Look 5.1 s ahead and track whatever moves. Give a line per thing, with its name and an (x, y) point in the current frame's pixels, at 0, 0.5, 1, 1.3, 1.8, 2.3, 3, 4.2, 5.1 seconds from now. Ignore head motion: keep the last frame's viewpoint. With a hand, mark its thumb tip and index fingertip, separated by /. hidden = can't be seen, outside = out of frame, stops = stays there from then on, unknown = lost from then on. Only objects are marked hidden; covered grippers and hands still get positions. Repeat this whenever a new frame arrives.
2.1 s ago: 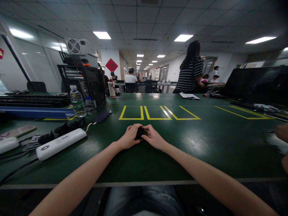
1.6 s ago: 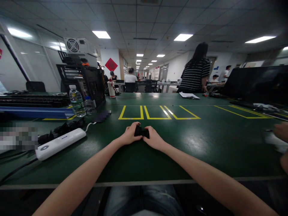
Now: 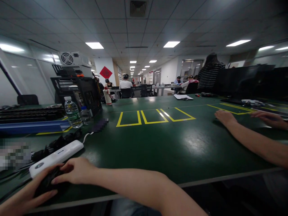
black computer mouse: (49, 181) (140, 134) (138, 140) stops
right hand: (51, 185)/(60, 172) (141, 135)/(140, 131) (142, 142)/(141, 136) (142, 139)/(141, 135) (141, 139)/(141, 136) (141, 141)/(140, 136) (141, 141)/(140, 136) (141, 141)/(140, 136) (141, 139)/(140, 136)

